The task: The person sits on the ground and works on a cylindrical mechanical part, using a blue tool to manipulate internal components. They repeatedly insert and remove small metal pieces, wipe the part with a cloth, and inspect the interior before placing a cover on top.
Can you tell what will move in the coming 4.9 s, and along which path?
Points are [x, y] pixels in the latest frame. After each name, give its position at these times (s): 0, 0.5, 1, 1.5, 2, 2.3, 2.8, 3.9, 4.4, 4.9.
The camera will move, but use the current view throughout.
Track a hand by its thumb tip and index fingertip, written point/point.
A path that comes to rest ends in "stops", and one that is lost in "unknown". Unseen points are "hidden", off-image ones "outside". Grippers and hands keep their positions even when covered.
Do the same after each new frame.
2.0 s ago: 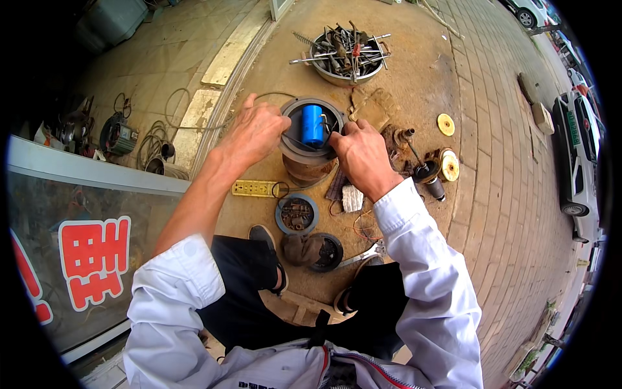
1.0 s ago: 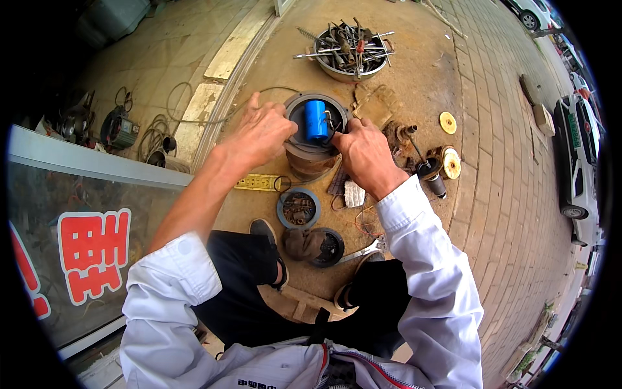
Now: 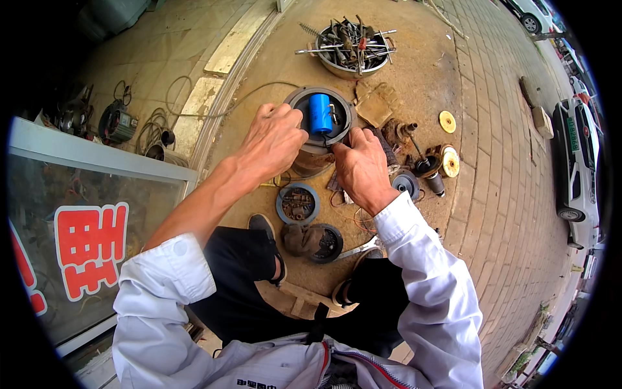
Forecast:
brown cloth rag: [303, 239] [303, 239] [303, 239] [303, 239] [303, 239] [303, 239] [303, 239] [312, 241] [305, 237] [375, 218]
left hand: [296, 144]/[295, 144] [294, 151]/[298, 147] [294, 152]/[303, 143] [297, 152]/[305, 143] [275, 181]/[267, 170] [318, 274]/[322, 267] [315, 274]/[321, 268] [300, 255]/[307, 230] [301, 225]/[294, 217] [374, 231]/[373, 195]
right hand: [340, 161]/[337, 155] [331, 164]/[330, 151] [332, 163]/[332, 149] [330, 161]/[333, 147] [363, 168]/[376, 172] [356, 229]/[363, 227] [379, 227]/[385, 227] [401, 213]/[400, 210] [407, 210]/[405, 209] [382, 226]/[379, 200]

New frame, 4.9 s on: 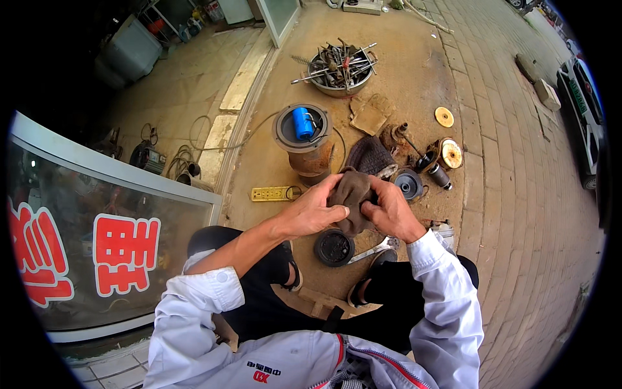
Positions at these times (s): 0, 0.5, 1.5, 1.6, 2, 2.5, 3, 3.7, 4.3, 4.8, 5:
blue cylindrical capacitor with wires: [303, 123] [303, 123] [303, 123] [303, 123] [300, 120] [292, 160] [306, 173] [318, 159] [318, 167] [313, 166] [312, 164]
brown cloth rag: [352, 199] [347, 205] [350, 199] [351, 196] [351, 197] [346, 211] stops
left hand: [349, 209]/[351, 183] [337, 203]/[336, 191] [329, 202]/[326, 189] [322, 194]/[317, 178] [316, 144]/[313, 132] [256, 114]/[266, 120] [269, 122]/[290, 126] [318, 167]/[316, 141] [319, 179]/[323, 153] [323, 178]/[314, 151] [324, 181]/[310, 149]
right hand: [363, 209]/[358, 187] [348, 209]/[348, 199] [358, 204]/[363, 192] [364, 206]/[369, 195] [360, 204]/[362, 193] [327, 194]/[331, 161] [317, 181]/[309, 176] [321, 177]/[311, 172] [326, 187]/[309, 187] [320, 193]/[313, 181] [322, 193]/[321, 173]

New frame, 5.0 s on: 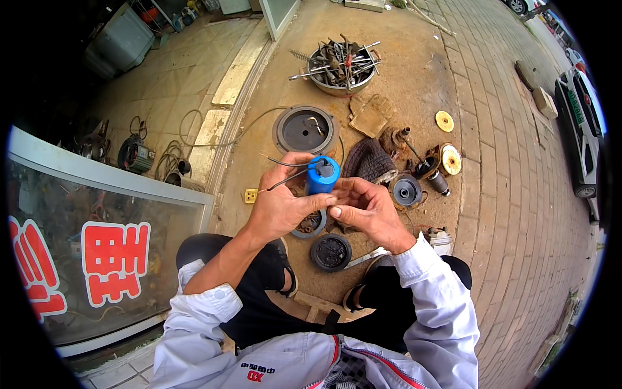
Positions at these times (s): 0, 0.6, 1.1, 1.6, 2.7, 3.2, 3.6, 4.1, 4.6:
blue cylindrical capacitor with wires: [322, 177] [320, 187] [319, 192] [323, 208] [278, 145] [279, 121] [284, 119] [297, 127] hidden
left hand: [336, 198]/[320, 161] [324, 197]/[314, 171] [321, 206]/[312, 172] [339, 224]/[333, 194] [299, 112]/[300, 118] [278, 91]/[280, 96] [286, 86]/[287, 92] [303, 105]/[301, 105] [308, 106]/[305, 103]
right hand: [332, 209]/[329, 185] [333, 207]/[344, 171] [347, 192]/[344, 181] [345, 199]/[335, 195] [320, 112]/[316, 109] [318, 130]/[319, 115] [322, 131]/[313, 121] [334, 129]/[331, 125] [334, 131]/[331, 127]

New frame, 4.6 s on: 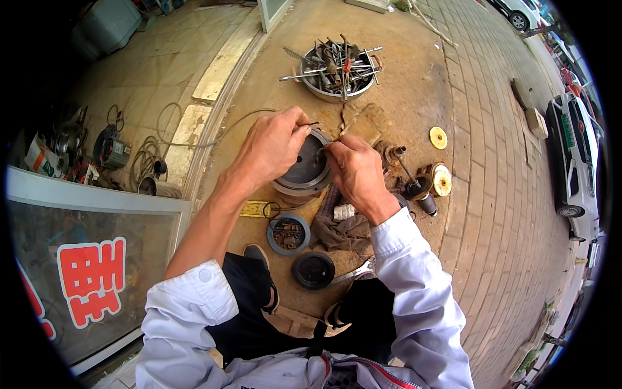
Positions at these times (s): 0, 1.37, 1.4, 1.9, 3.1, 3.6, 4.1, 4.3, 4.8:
left hand: [305, 129]/[302, 124] [321, 152]/[323, 143] [321, 152]/[323, 143] [325, 151]/[326, 142] [323, 152]/[323, 143] [322, 153]/[324, 145] [321, 158]/[327, 151] stops

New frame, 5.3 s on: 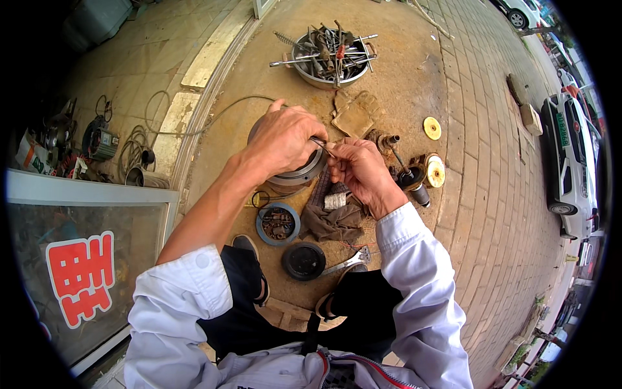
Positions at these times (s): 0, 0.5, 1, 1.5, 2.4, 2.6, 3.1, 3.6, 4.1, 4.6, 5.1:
left hand: [313, 145]/[319, 140] [311, 146]/[318, 138] [313, 146]/[317, 139] [312, 144]/[317, 137] [318, 146]/[322, 138] [317, 145]/[319, 139] [315, 145]/[318, 141] [316, 148]/[318, 143] [310, 146]/[317, 131] [259, 147]/[273, 112] [182, 174]/[184, 150]
right hand: [329, 147]/[330, 153] [337, 158]/[331, 144] [329, 145]/[330, 152] [335, 157]/[329, 143] [332, 144]/[328, 152] [331, 146]/[329, 150] [336, 160]/[332, 146] [329, 151]/[328, 155] [402, 130]/[398, 132] [357, 185]/[361, 182] [288, 228]/[289, 230]

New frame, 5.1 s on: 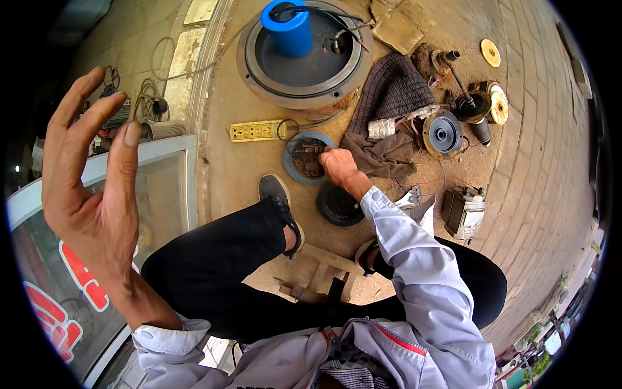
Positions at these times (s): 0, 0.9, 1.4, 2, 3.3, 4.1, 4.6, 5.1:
left hand: [123, 128]/[116, 94] [164, 118]/[155, 87] [197, 71]/[189, 42] [282, 19]/outside [348, 47]/[347, 35] [345, 44]/[347, 40] [334, 44]/[338, 42] [329, 47]/[336, 41]
right hand: [325, 163]/[325, 164] [322, 173]/[327, 165] [358, 148]/[358, 140] [427, 109]/[419, 84] [374, 47]/[373, 42] [372, 47]/[367, 37] [353, 32]/[360, 46] [347, 32]/[355, 47]

